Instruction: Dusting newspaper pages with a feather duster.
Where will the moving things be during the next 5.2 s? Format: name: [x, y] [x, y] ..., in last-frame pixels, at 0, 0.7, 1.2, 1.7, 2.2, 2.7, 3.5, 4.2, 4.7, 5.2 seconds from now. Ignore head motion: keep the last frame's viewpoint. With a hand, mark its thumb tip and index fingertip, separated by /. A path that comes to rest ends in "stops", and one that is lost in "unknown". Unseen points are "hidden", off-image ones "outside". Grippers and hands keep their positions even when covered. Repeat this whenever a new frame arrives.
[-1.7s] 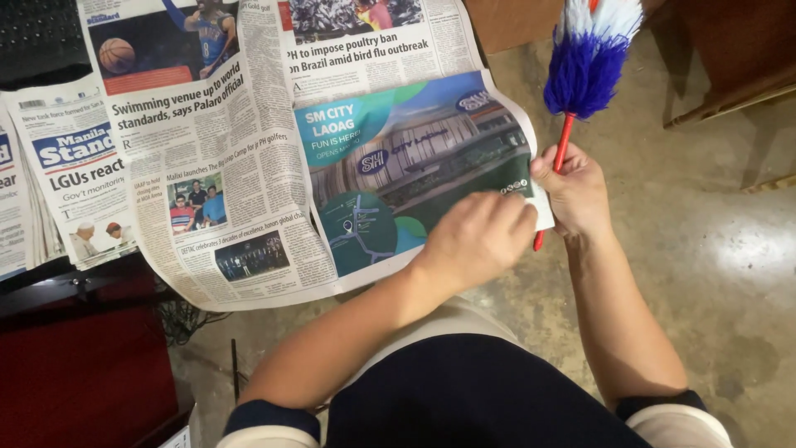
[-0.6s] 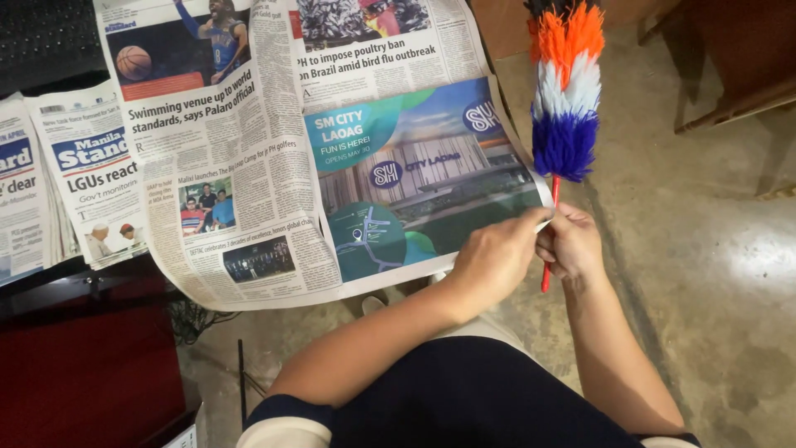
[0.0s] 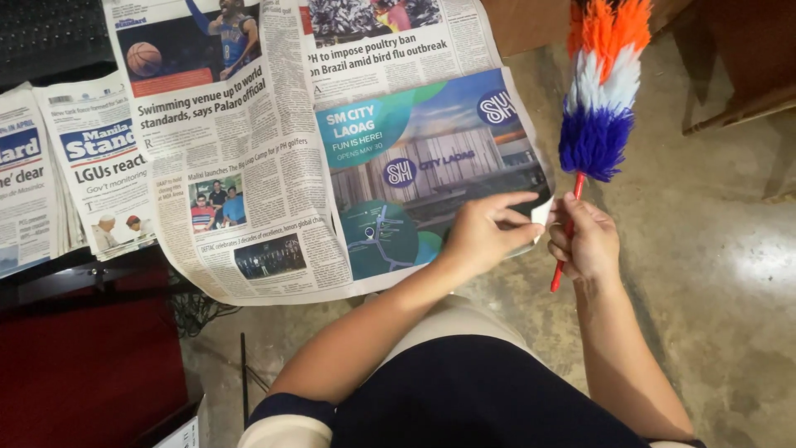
multicolored feather duster: [598, 109] [600, 111] [623, 106] [528, 93] [475, 122] [367, 151] [369, 118] [337, 169] [392, 129] [548, 133]
open broadsheet newspaper: [313, 112] [310, 114] [311, 115] [306, 117] [322, 119] [324, 122] [334, 122] [333, 119] [331, 128] [325, 124]
left hand: [536, 235]/[537, 195] [526, 215]/[517, 210] [500, 184]/[497, 191] [346, 156]/[382, 127] [129, 326]/[129, 310] [209, 309]/[212, 313] [188, 200]/[181, 211] [173, 216]/[168, 224] [175, 222]/[166, 231] [271, 164]/[258, 155]
right hand: [573, 193]/[557, 207] [581, 193]/[554, 208] [585, 196]/[566, 199] [522, 211]/[530, 176] [499, 216]/[497, 187] [451, 222]/[437, 212] [439, 183]/[426, 165] [426, 200]/[407, 179] [463, 187]/[447, 162] [521, 211]/[523, 203]

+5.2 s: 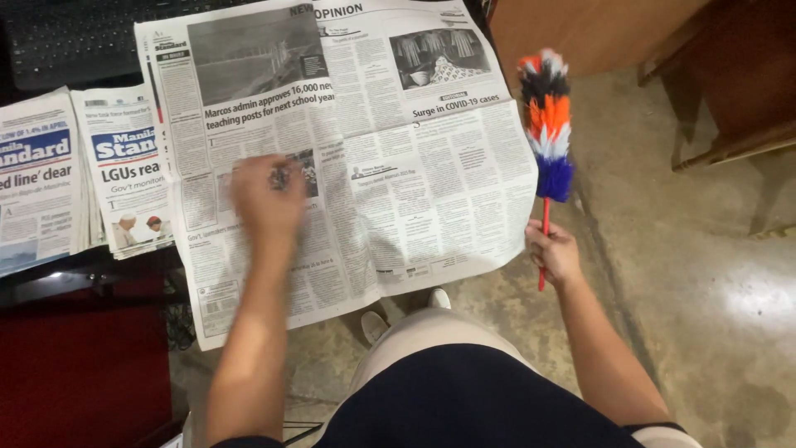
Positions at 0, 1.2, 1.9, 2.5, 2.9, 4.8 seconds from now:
multicolored feather duster: [553, 157] [630, 110] [596, 153] [609, 120] [631, 124] [454, 94]
left hand: [296, 172]/[286, 163] [566, 231]/[557, 233] [559, 252]/[558, 248] [550, 243]/[553, 222] [554, 247]/[552, 222] [346, 291]/[352, 253]
right hand: [527, 229]/[529, 222] [568, 196]/[568, 215] [562, 245]/[561, 246] [559, 211]/[564, 227] [568, 207]/[562, 233] [446, 179]/[461, 155]

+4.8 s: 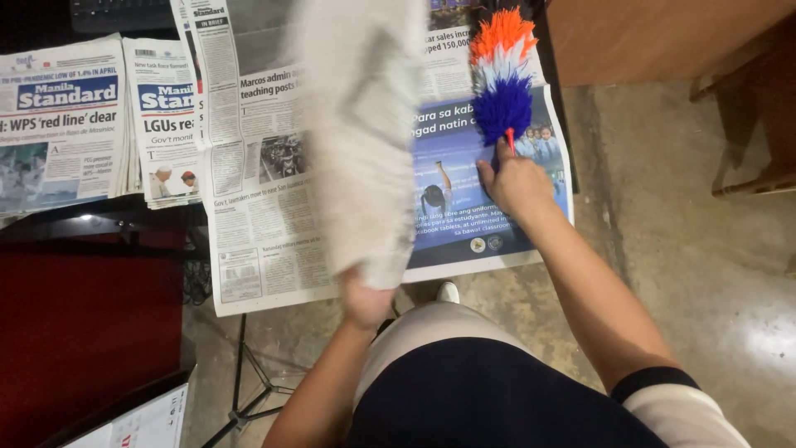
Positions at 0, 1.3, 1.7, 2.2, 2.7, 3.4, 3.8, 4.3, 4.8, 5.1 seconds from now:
multicolored feather duster: [502, 82] [438, 74] [441, 71] [377, 180] [382, 78] [604, 93] [628, 114] [658, 64] [596, 140] [643, 142]
open broadsheet newspaper: [379, 109] [368, 102] [375, 99] [375, 104] [377, 109] [376, 98] [370, 94] [362, 97] [370, 99] [369, 99]
left hand: [365, 263]/[376, 227] [199, 184]/[225, 196] [218, 155]/[206, 162] [209, 162]/[206, 169] [208, 154]/[213, 162] [207, 146]/[193, 144] [379, 141]/[373, 127] [587, 211]/[587, 210] [588, 220]/[582, 222] [585, 227]/[580, 229]
right hand: [479, 169]/[498, 147] [440, 165]/[452, 138] [442, 165]/[456, 138] [459, 188]/[437, 176] [446, 144]/[438, 131] [577, 169]/[579, 180] [583, 211]/[597, 201] [577, 177]/[598, 177] [610, 203]/[587, 235] [603, 212]/[595, 220]

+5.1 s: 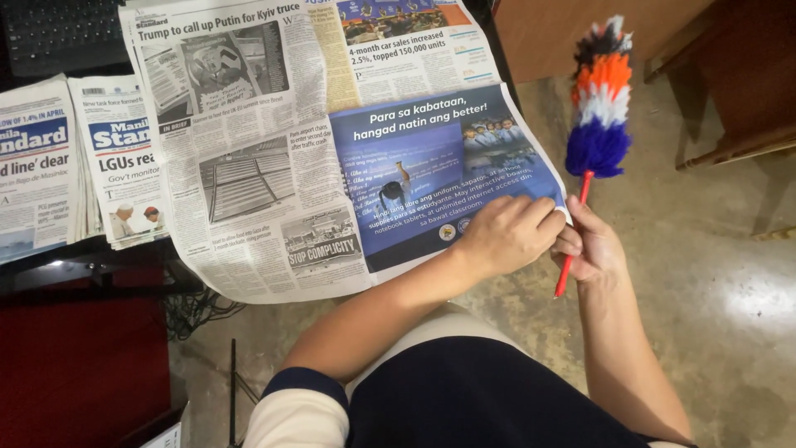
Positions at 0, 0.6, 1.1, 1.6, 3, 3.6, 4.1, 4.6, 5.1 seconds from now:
multicolored feather duster: [601, 124] [628, 95] [621, 82] [587, 119] [443, 116] [438, 112] [419, 97] [408, 114] [403, 146]
open broadsheet newspaper: [328, 115] [326, 112] [333, 110] [329, 111] [368, 119] [349, 120] stops
left hand: [555, 215]/[551, 218] [557, 224]/[550, 206] [556, 202]/[565, 174] [530, 210]/[533, 197] [219, 284]/[219, 256] [224, 324]/[229, 316] [222, 279]/[222, 279] [201, 221]/[205, 232] [202, 228]/[206, 237]
right hand: [573, 197]/[567, 206] [564, 189]/[565, 176] [563, 162]/[561, 178] [557, 176]/[546, 201] [473, 196]/[472, 171] [481, 183]/[471, 173] [474, 169]/[469, 158] [468, 177]/[460, 167] [477, 187]/[481, 186]

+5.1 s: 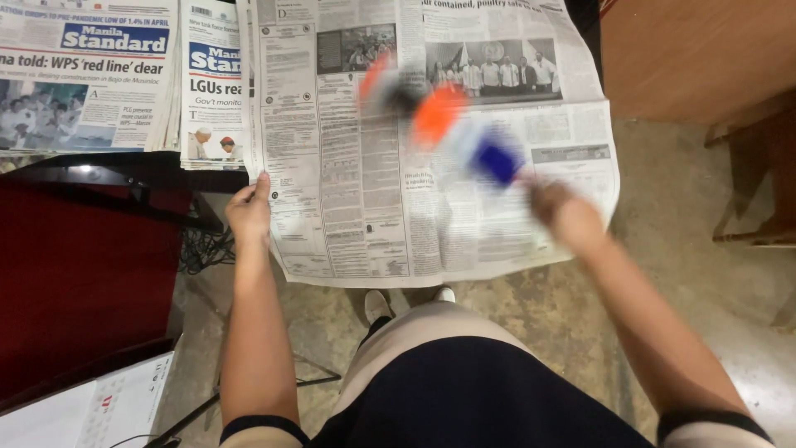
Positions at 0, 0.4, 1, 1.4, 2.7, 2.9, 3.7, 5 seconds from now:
multicolored feather duster: [478, 149] [417, 163] [649, 116] [664, 176] [682, 156] [686, 171] [534, 132] [520, 125]
open broadsheet newspaper: [429, 109] [424, 111] [426, 108] [422, 111] [417, 107] [419, 107] [439, 126] [419, 111]
left hand: [267, 175]/[267, 185] [264, 178]/[261, 187] [267, 190]/[234, 192] [419, 162]/[402, 155] [606, 262]/[600, 255] [574, 208]/[561, 207] [288, 231]/[273, 226] [254, 129]/[240, 136]
right hand: [539, 207]/[543, 207] [494, 209]/[484, 185] [614, 192]/[625, 194] [620, 246]/[627, 235] [601, 220]/[615, 230] [601, 221]/[611, 233] [564, 204]/[560, 181] [552, 189]/[550, 175]

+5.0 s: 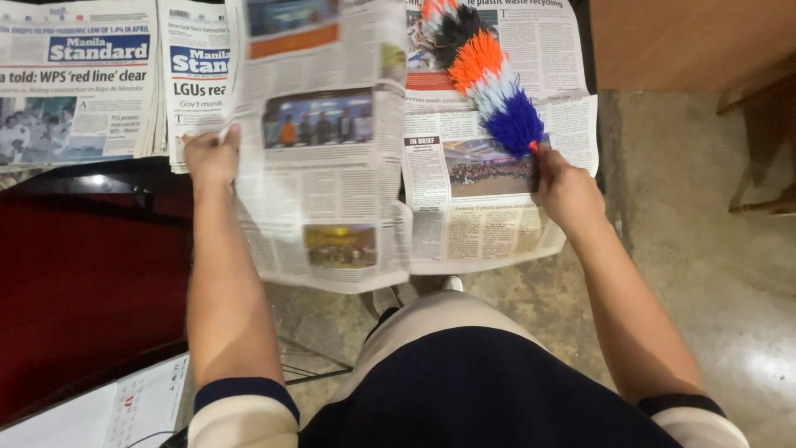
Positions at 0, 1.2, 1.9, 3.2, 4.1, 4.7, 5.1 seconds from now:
multicolored feather duster: [505, 106] [503, 104] [473, 165] outside [670, 144] [669, 177] outside
open broadsheet newspaper: [404, 97] [415, 68] [401, 68] [439, 76] [402, 68] [416, 52] [417, 66]
left hand: [237, 129]/[224, 136] [242, 132]/[243, 142] [254, 125]/[256, 134] [277, 140]/[250, 118] [250, 116]/[233, 91] [490, 242]/[494, 220] [532, 241]/[533, 224]
right hand: [542, 170]/[539, 155] [535, 187]/[527, 179] [513, 235]/[505, 230] [619, 113]/[636, 109] [589, 214]/[587, 221] [582, 240]/[586, 234] [581, 212]/[599, 188]

